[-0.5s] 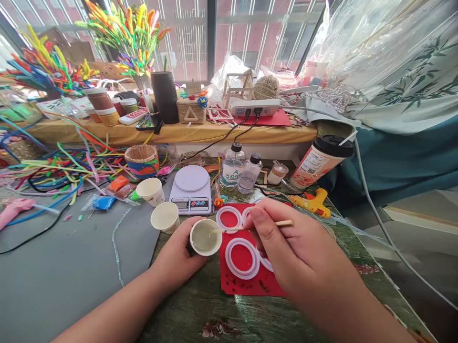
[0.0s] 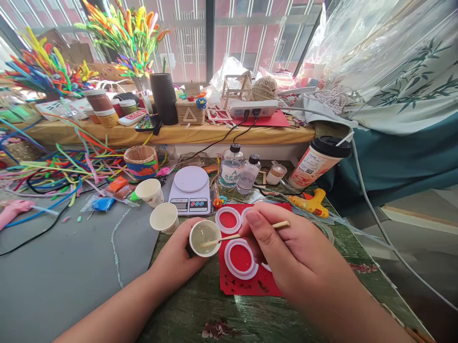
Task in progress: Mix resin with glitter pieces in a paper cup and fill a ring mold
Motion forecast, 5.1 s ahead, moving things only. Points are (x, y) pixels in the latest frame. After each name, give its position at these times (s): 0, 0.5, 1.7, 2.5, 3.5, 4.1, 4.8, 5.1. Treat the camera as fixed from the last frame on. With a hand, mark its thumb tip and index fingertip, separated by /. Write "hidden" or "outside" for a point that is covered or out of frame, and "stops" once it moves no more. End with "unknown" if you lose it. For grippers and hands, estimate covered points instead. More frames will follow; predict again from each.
wooden stirring stick: (245, 234) (244, 231) (251, 226) (249, 226) (244, 235) (242, 227) (244, 226) (248, 227)
right hand: (243, 208)/(255, 244) (241, 207)/(251, 241) (257, 201)/(261, 239) (246, 207)/(257, 242) (242, 211)/(255, 249) (240, 210)/(251, 248) (241, 209)/(252, 246) (247, 206)/(254, 243)

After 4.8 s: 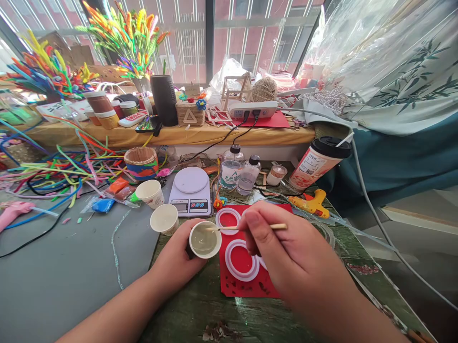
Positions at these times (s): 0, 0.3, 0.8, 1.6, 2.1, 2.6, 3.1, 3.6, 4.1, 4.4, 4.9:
wooden stirring stick: (245, 228) (249, 229) (248, 234) (268, 265) (244, 239) (257, 218) (260, 215) (261, 218) (252, 249) (248, 236) hidden
left hand: (209, 248)/(211, 227) (209, 248)/(211, 227) (209, 248)/(211, 228) (211, 255)/(211, 229) (210, 258)/(212, 230) (210, 254)/(207, 225) stops
right hand: (242, 211)/(253, 249) (248, 208)/(255, 245) (249, 209)/(254, 249) (333, 255)/(298, 268) (284, 224)/(273, 221) (341, 207)/(325, 230) (362, 197)/(340, 224) (358, 201)/(339, 226) (280, 225)/(274, 242) (270, 211)/(264, 206) unknown

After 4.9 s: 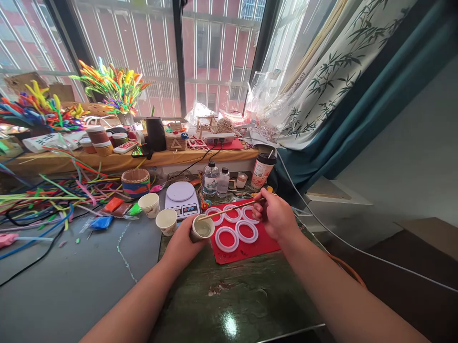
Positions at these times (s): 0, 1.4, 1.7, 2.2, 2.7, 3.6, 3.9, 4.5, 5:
wooden stirring stick: hidden (236, 203) (231, 216) (228, 215) (234, 200) (232, 211) (234, 201) (233, 217) (235, 207)

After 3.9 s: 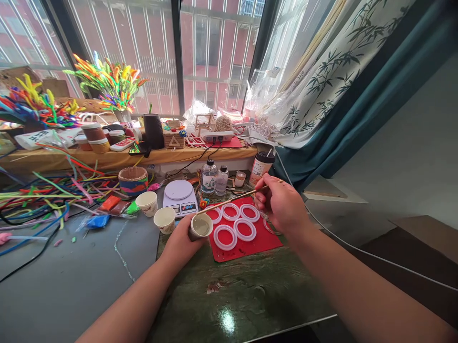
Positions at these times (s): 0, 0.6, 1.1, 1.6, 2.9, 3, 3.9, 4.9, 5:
wooden stirring stick: (233, 199) (231, 216) (234, 206) (238, 205) (237, 203) (238, 207) (228, 221) (237, 212) (238, 212)
right hand: (258, 171)/(259, 188) (238, 192)/(237, 210) (254, 179)/(254, 197) (254, 176)/(254, 196) (260, 179)/(260, 196) (256, 182)/(254, 201) (249, 202)/(245, 198) (245, 199)/(243, 211) (245, 202)/(244, 208)

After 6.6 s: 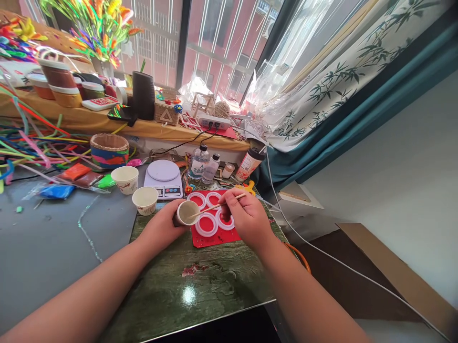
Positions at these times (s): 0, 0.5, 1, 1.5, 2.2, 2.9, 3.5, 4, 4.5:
right hand: (225, 189)/(219, 203) (223, 187)/(219, 201) (222, 188)/(219, 202) (223, 188)/(221, 199) (243, 193)/(235, 202) (230, 198)/(223, 209) (224, 195)/(218, 206) stops

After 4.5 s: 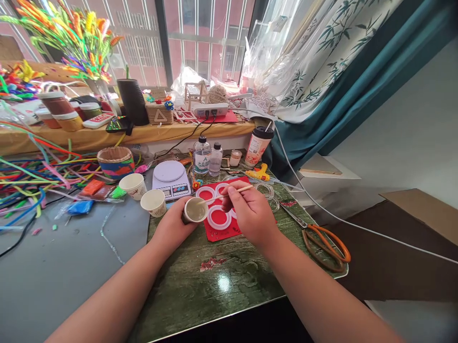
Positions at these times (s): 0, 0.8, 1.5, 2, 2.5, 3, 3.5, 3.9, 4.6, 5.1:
wooden stirring stick: (225, 195) (225, 195) (222, 202) (222, 196) (219, 199) (230, 207) (228, 208) (225, 200) (223, 196) (225, 193)
left hand: (199, 219)/(198, 202) (198, 219)/(199, 203) (200, 219)/(197, 202) (203, 221)/(199, 204) (203, 217)/(196, 202) (203, 227)/(201, 207) (202, 230)/(202, 210) (202, 228)/(200, 207) (202, 227)/(199, 206) (200, 224)/(198, 207)
right hand: (224, 188)/(221, 200) (225, 187)/(223, 198) (225, 189)/(224, 199) (227, 187)/(220, 190) (223, 202)/(221, 195) (230, 209)/(226, 214) (236, 204)/(231, 201) (226, 196)/(224, 204) (224, 189)/(224, 198) (223, 187)/(223, 197)

